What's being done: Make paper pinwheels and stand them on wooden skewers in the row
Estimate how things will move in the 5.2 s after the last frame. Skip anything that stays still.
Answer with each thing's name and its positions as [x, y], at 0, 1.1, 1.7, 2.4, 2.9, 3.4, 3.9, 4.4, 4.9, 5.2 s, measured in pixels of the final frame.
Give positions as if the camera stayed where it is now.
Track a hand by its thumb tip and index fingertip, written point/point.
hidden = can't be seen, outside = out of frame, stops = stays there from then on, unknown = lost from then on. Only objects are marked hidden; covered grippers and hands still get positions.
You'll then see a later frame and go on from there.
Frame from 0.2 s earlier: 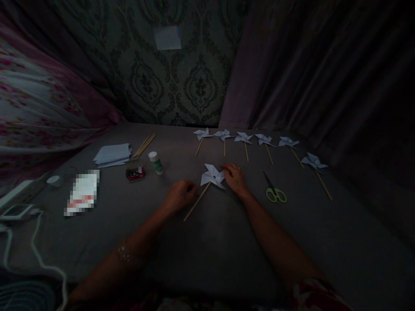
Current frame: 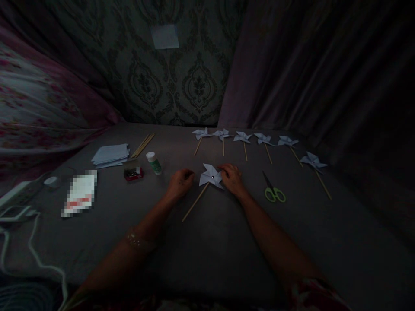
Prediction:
left hand: [194, 176]/[196, 176] [205, 180]/[206, 176] [205, 181]/[206, 175] [205, 180]/[207, 174] [206, 180]/[206, 173] [206, 182]/[206, 173] [206, 182]/[207, 173] [207, 181]/[209, 175] [206, 181]/[206, 171] [197, 182]/[197, 181]
right hand: [223, 172]/[216, 168] [218, 175]/[213, 174] [210, 184]/[213, 174] [212, 182]/[214, 174] [224, 181]/[221, 171] [221, 182]/[219, 174] [220, 180]/[219, 176] [218, 179]/[219, 175] [220, 180]/[219, 174] [225, 173]/[224, 168]

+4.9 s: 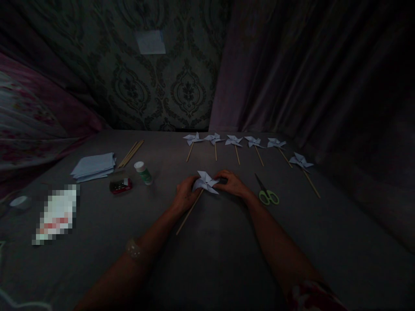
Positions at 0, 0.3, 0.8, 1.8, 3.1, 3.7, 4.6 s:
white paper pinwheel on wooden skewer: [205, 183] [205, 184] [206, 184] [185, 149] [192, 155] [186, 152] [171, 155]
left hand: [200, 189]/[200, 178] [191, 190]/[190, 189] [193, 210]/[191, 213] [188, 182]/[187, 184] [190, 187]/[189, 189] stops
right hand: [214, 186]/[213, 180] [219, 179]/[218, 173] [223, 174]/[221, 172] [192, 195]/[188, 196] [215, 172]/[206, 176] [199, 187]/[189, 189] [188, 199]/[187, 198]

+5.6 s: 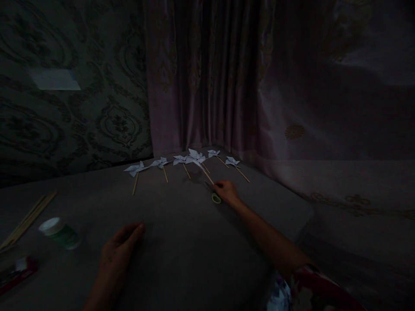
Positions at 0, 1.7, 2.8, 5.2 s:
white paper pinwheel on wooden skewer: [197, 160] [216, 166] stops
left hand: [145, 224]/[143, 226] [150, 226]/[148, 230] [150, 227]/[149, 230] outside
right hand: [215, 185]/[213, 185] [230, 181]/[230, 183] [231, 183]/[231, 185] [151, 262]/[146, 260]

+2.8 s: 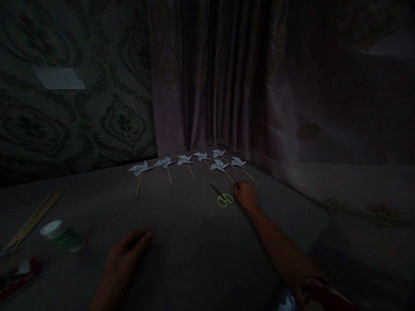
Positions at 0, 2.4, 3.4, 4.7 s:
left hand: [152, 233]/[151, 235] outside outside outside
right hand: [237, 185]/[237, 187] [153, 273]/[147, 270] [145, 262]/[142, 257] [145, 260]/[143, 257]

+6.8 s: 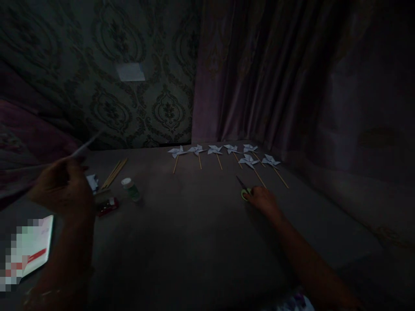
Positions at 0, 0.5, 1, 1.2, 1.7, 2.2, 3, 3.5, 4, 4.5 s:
green-handled scissors: [246, 190] [246, 192] [217, 181] [208, 179] [198, 174] [196, 183] [187, 206] [188, 216] [187, 214] [187, 213]
white paper square: hidden [183, 197] [181, 192] [179, 183] [182, 179] [171, 174] [159, 177] [166, 176] [172, 177] [173, 177]
right hand: [244, 194]/[251, 196] [244, 194]/[252, 201] [213, 187]/[216, 190] [201, 185]/[206, 186] [191, 178]/[198, 176] [189, 186]/[197, 189] [179, 209]/[186, 214] [180, 220]/[189, 225] stops

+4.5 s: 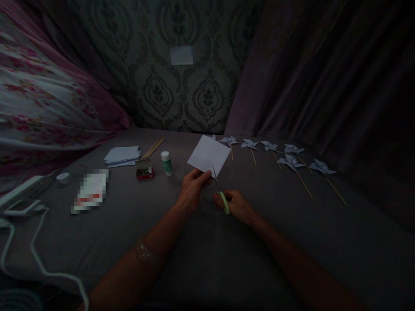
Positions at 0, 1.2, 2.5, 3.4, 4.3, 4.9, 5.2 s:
green-handled scissors: [220, 193] [221, 191] [221, 191] [252, 173] [254, 173] [248, 176] [247, 177]
white paper square: [209, 155] [210, 155] [210, 156] [222, 174] [225, 168] [222, 171] [222, 170]
left hand: [213, 172]/[211, 171] [215, 173]/[211, 172] [215, 172]/[210, 172] [214, 178]/[214, 174] [226, 183]/[222, 183] [224, 184]/[222, 186] [223, 184]/[221, 185]
right hand: [211, 197]/[220, 208] [210, 195]/[222, 206] [210, 196]/[222, 207] [241, 171]/[239, 175] [239, 173]/[241, 176] [236, 175]/[238, 180] [235, 176]/[238, 181]

